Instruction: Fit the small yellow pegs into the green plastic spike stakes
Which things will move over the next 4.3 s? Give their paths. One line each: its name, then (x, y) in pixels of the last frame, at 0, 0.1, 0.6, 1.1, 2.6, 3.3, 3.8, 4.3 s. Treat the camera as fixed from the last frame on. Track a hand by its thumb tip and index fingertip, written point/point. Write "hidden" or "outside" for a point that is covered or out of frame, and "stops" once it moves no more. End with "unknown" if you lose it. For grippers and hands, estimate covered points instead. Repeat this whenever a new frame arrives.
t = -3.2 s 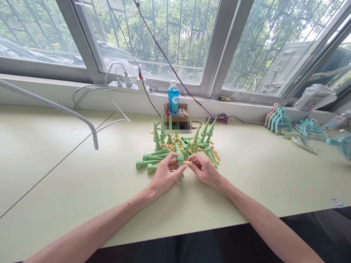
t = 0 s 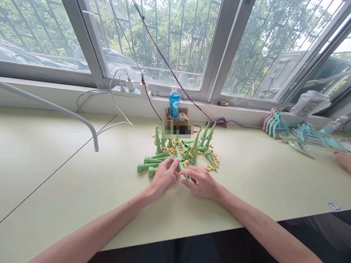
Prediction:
green plastic spike stake: (184, 172) (185, 172) (192, 170) (206, 156) (198, 165) (214, 142) stops
left hand: (182, 158)/(178, 167) (183, 159)/(180, 167) (186, 165)/(184, 169) (187, 175)/(183, 183) (184, 174)/(180, 183) (182, 173)/(178, 182) stops
right hand: (182, 181)/(180, 177) (183, 179)/(182, 177) (196, 168)/(194, 172) (212, 151)/(210, 156) (196, 158)/(198, 167) (213, 135)/(215, 146) (211, 135)/(214, 143) (210, 136)/(214, 144)

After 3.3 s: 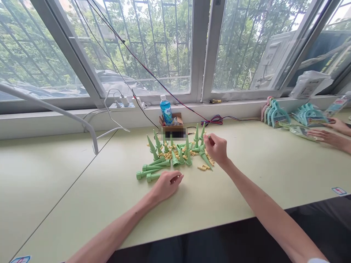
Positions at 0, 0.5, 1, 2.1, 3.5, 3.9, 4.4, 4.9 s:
green plastic spike stake: (182, 145) (182, 145) (182, 145) hidden hidden hidden (184, 135) (168, 160)
left hand: (181, 175)/(179, 185) (181, 177)/(178, 185) (181, 176)/(177, 185) (173, 148)/(174, 150) unknown
right hand: (205, 135)/(208, 146) (206, 134)/(211, 141) (205, 136)/(211, 143) (191, 151)/(198, 160) (196, 148)/(197, 158) stops

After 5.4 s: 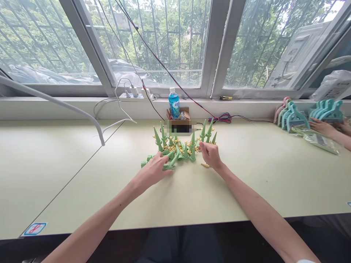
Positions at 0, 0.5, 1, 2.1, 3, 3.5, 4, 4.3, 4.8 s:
green plastic spike stake: (174, 159) (176, 149) (185, 158) (184, 159) (181, 158) (180, 158) stops
small yellow peg: (205, 166) (205, 166) (205, 166) (205, 166) (205, 166) (204, 164) (196, 163) (189, 163) (187, 164)
left hand: (171, 170)/(165, 168) (174, 159)/(175, 160) (186, 173)/(189, 171) (184, 167)/(186, 161) (183, 167)/(182, 166) (184, 166)/(183, 166) (182, 164)/(180, 167) stops
right hand: (201, 144)/(201, 154) (200, 147)/(200, 156) (189, 157)/(196, 166) (190, 160)/(189, 163) (201, 153)/(207, 160) (205, 165)/(204, 165) (199, 166)/(199, 168) (189, 166)/(190, 169) (188, 166)/(189, 168)

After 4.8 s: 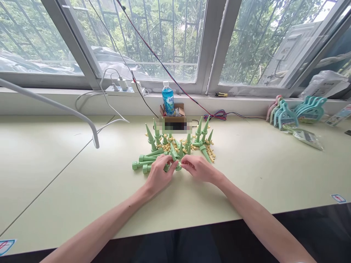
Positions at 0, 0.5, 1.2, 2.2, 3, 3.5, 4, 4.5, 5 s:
green plastic spike stake: (177, 160) (176, 161) (175, 160) (175, 160) (175, 160) (178, 160) (179, 169) (178, 163) (177, 160)
left hand: (176, 162)/(173, 166) (176, 162)/(174, 166) (176, 161)/(173, 164) (176, 161)/(174, 164) (178, 163)/(178, 163) (173, 158)/(172, 154) (178, 164)/(177, 156) (179, 165)/(176, 155) (173, 161)/(172, 171)
right hand: (183, 165)/(184, 167) (183, 164)/(183, 165) (182, 165)/(181, 163) (181, 165)/(181, 161) (183, 161)/(186, 170) stops

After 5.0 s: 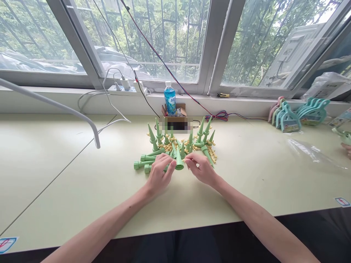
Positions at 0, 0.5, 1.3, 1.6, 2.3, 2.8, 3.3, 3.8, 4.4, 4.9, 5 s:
green plastic spike stake: (179, 160) (179, 161) (180, 161) (181, 163) (181, 167) (180, 162) (179, 162) (180, 160) (179, 162) (182, 162) (181, 164)
left hand: (174, 160)/(173, 171) (178, 163)/(179, 165) (178, 164)/(182, 157) (174, 159)/(176, 155) (181, 165)/(177, 156) (180, 164)/(176, 155) (172, 161)/(172, 174) (181, 168)/(179, 166) (180, 166)/(184, 159) (176, 161)/(177, 172) (177, 162)/(177, 172)
right hand: (186, 159)/(185, 165) (186, 159)/(188, 167) (187, 157)/(189, 168) (188, 156)/(188, 164) (187, 158)/(191, 167) (187, 157)/(192, 168) (187, 159)/(188, 168) (187, 158)/(190, 167) (186, 158)/(190, 168) (188, 157)/(187, 164) (187, 158)/(186, 164)

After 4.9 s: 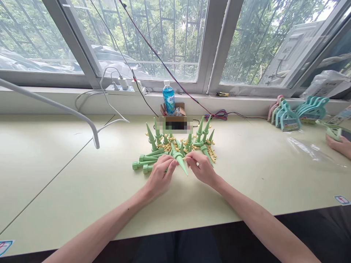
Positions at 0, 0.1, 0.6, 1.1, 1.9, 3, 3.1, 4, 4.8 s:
left hand: (175, 161)/(176, 172) (176, 162)/(176, 172) (179, 164)/(178, 168) (180, 164)/(177, 167) (181, 169)/(182, 162) (176, 163)/(175, 170) (179, 165)/(175, 169) (178, 163)/(177, 155) (180, 165)/(177, 164)

